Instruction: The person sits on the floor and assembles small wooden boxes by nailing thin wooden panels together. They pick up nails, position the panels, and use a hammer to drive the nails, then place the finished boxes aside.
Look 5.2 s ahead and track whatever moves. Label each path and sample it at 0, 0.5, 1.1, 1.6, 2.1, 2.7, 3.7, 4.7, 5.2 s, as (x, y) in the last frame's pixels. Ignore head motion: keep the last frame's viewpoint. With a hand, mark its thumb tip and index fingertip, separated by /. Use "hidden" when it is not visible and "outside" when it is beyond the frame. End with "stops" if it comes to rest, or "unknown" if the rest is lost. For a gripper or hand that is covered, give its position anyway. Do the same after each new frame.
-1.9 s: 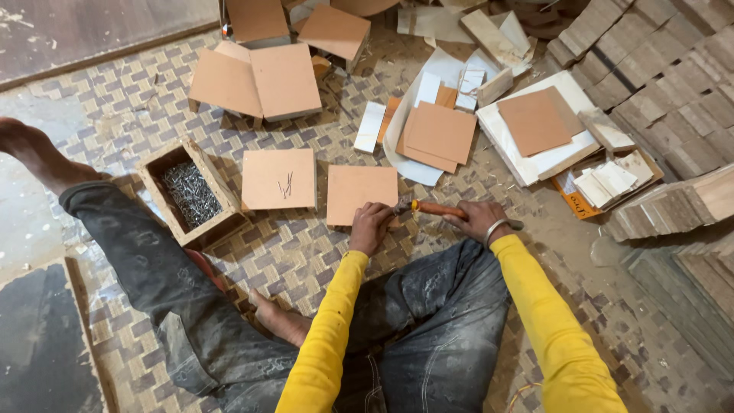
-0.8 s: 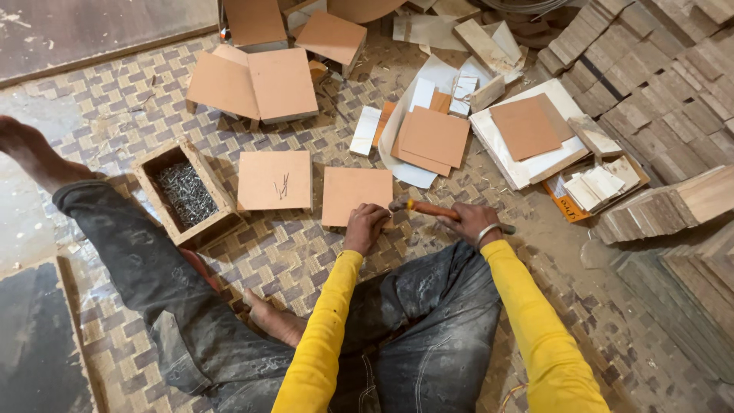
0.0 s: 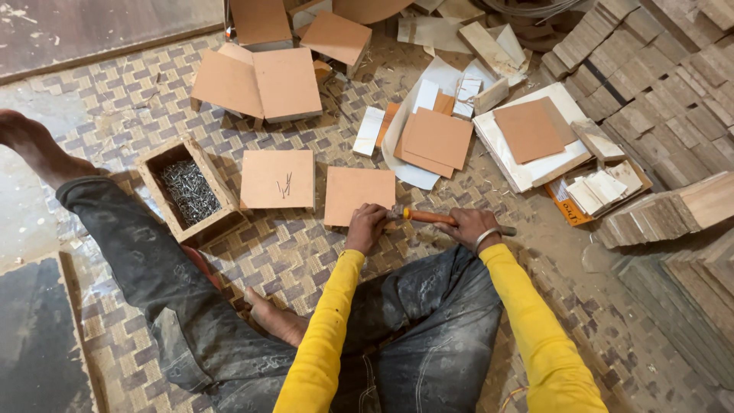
hammer with orange-brown handle: (438, 219) (441, 216) (442, 215) (443, 216) (438, 204) (441, 217) (451, 209) (481, 242) (481, 242)
small wooden box with tan top: (360, 196) (360, 197) (360, 197) (360, 196) (359, 197) (361, 196) (362, 196) (356, 218) (357, 220)
left hand: (388, 218)/(389, 212) (388, 219)/(388, 215) (373, 220)/(376, 198) (373, 221)/(376, 199) (373, 219)/(376, 198) (375, 220)/(377, 200) (379, 219)/(380, 199) (392, 197)/(380, 199) (390, 196)/(384, 193)
right hand: (437, 224)/(455, 221) (440, 221)/(456, 221) (433, 222)/(449, 223) (438, 218)/(449, 212) (437, 210)/(443, 206) (446, 218)/(454, 215) (455, 215)/(463, 209) (370, 220)/(387, 194) (382, 207)/(390, 190)

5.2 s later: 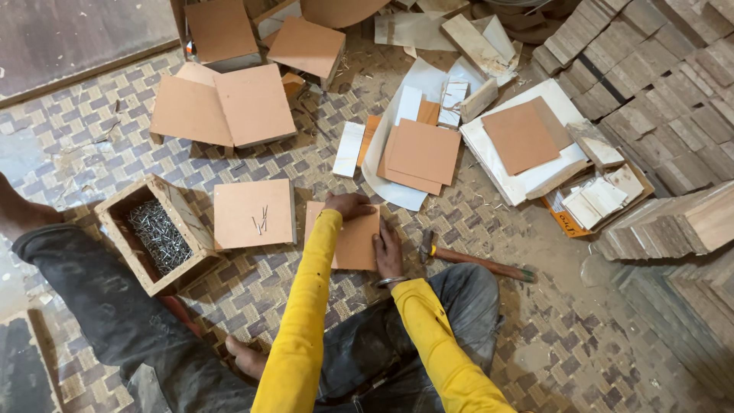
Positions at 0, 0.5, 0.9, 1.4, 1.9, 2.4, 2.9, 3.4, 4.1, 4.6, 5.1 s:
hammer with orange-brown handle: (475, 262) (475, 262) (475, 262) (475, 262) (475, 262) (475, 262) (475, 262) (475, 262) (475, 262) (467, 257) (452, 215)
left hand: (380, 209)/(374, 204) (384, 206)/(376, 199) (284, 196)/(281, 189) (264, 205)/(265, 201) (287, 202)/(281, 200) (372, 209)/(370, 207) (375, 203)/(372, 200) (372, 207)/(372, 202) (372, 210)/(373, 203) stops
right hand: (371, 224)/(379, 204) (376, 219)/(381, 204) (380, 216)/(386, 208) (378, 221)/(382, 201) (378, 220)/(383, 200) (375, 220)/(382, 204) (372, 219)/(379, 206) (370, 223)/(379, 198) (372, 225)/(379, 202) (475, 254)/(474, 242) (461, 227)/(470, 219)

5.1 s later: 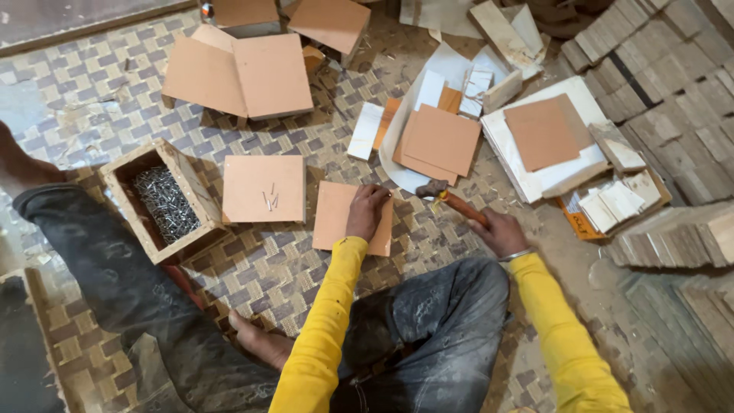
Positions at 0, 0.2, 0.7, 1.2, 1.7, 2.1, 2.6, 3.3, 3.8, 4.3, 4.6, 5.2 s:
hammer with orange-brown handle: (463, 208) (438, 206) (437, 205) (433, 206) (439, 208) (445, 202) (450, 201) (448, 199) (468, 231) (449, 303) stops
small wooden box with tan top: (352, 218) (352, 219) (353, 219) (352, 219) (352, 219) (352, 219) (353, 218) (354, 218) (356, 217) (358, 203) (362, 195) (367, 218)
left hand: (386, 197)/(387, 191) (385, 199)/(388, 191) (386, 202)/(389, 194) (385, 203)/(388, 193) (388, 200)/(387, 193) (383, 200)/(384, 189) (375, 205)/(375, 178) (378, 205)/(379, 180) (369, 204)/(365, 187) (350, 204)/(343, 195) (333, 165)/(330, 158) (334, 228)/(338, 224)
right hand: (469, 221)/(478, 214) (445, 218)/(460, 217) (442, 219)/(459, 217) (444, 224)/(461, 221) (445, 222)/(459, 218) (450, 217)/(462, 215) (444, 215)/(455, 212) (456, 215)/(468, 210) (477, 227)/(489, 220) (366, 200)/(381, 160) (388, 184)/(383, 178) (399, 186)/(400, 182)

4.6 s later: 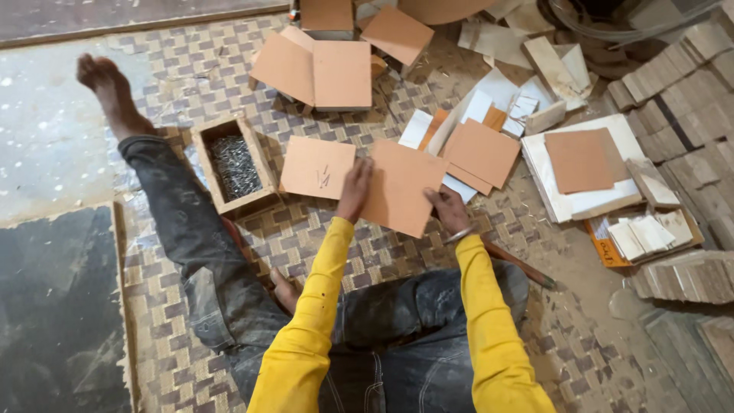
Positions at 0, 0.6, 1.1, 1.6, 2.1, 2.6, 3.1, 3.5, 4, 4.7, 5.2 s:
small wooden box with tan top: (401, 188) (403, 210) (339, 14) stops
thin tan square panel: (483, 153) (483, 153) (485, 151) (479, 164) (463, 194) (493, 178) (413, 203) (387, 190) (385, 188) (374, 193) (374, 194)
thin tan square panel: (466, 178) (466, 178) (466, 178) (458, 190) (449, 204) (461, 195) stops
left hand: (376, 162)/(374, 156) (366, 222)/(369, 220) (383, 208)/(386, 204) (405, 185)/(405, 178) (387, 232)/(389, 228) (363, 208)/(361, 200) (384, 229)/(386, 228) (366, 209)/(367, 202) (364, 212)/(362, 203) (361, 212)/(365, 203) (372, 217)/(368, 209)
right hand: (424, 187)/(419, 182) (434, 192)/(434, 190) (453, 154)/(481, 127) (486, 185)/(496, 170) (483, 219)/(480, 206) (485, 206)/(495, 196) (438, 234)/(431, 209) (412, 220)/(428, 200) (409, 210)/(412, 198) (406, 197)/(405, 196) (409, 162)/(401, 139)

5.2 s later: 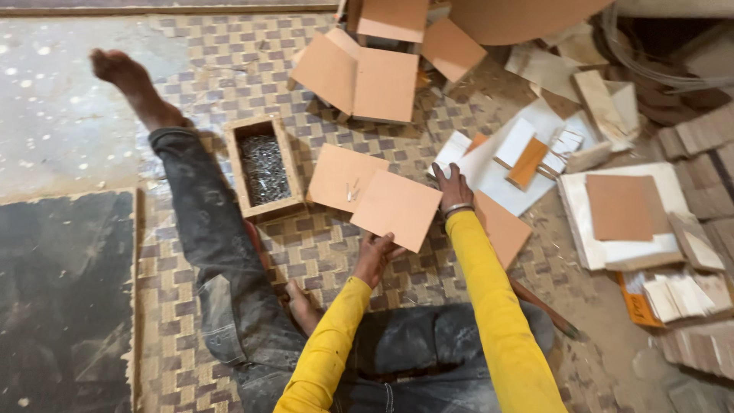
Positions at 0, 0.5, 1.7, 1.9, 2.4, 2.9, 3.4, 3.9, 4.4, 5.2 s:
thin tan square panel: (396, 210) (397, 217) (377, 207) (379, 205) (381, 204) (392, 200) (388, 204) (390, 202) stops
white-faced wooden block: (451, 153) (454, 158) (516, 231) (514, 230) (436, 222) (425, 226) (422, 228) hidden hidden hidden
orange-faced wooden block: (476, 143) (483, 146) (556, 236) stops
left hand: (391, 232)/(387, 223) (392, 241)/(385, 232) (375, 230)/(367, 219) (377, 227)/(370, 218) (380, 224)/(372, 214) (391, 219)/(394, 214) (386, 224)/(389, 217) (389, 223)/(389, 215) (392, 223)/(388, 212) (396, 225)/(390, 216)
right hand: (436, 182)/(431, 157) (435, 158)/(478, 139) (492, 262)/(523, 232) (504, 245)/(525, 227) (424, 243)/(428, 219) (405, 237)/(434, 212) (406, 239)/(421, 222) (406, 237)/(420, 221) (415, 238)/(424, 222) (420, 239)/(426, 227)

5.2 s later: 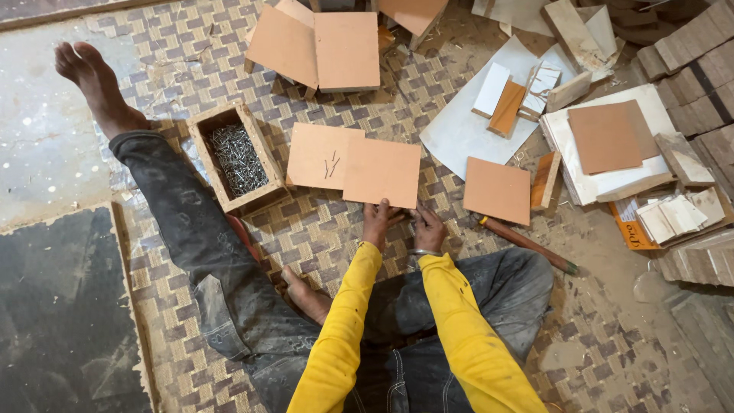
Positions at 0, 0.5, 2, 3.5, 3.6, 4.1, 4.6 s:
left hand: (386, 194)/(379, 187) (387, 195)/(380, 188) (384, 195)/(379, 192) (347, 151)/(343, 153) (381, 170)/(377, 167) (399, 194)/(400, 187) (401, 200)/(403, 198)
right hand: (412, 204)/(417, 191) (412, 204)/(419, 190) (410, 204)/(414, 192) (409, 209)/(407, 197) (412, 210)/(408, 197) (409, 209)/(412, 207) (408, 215)/(410, 205)

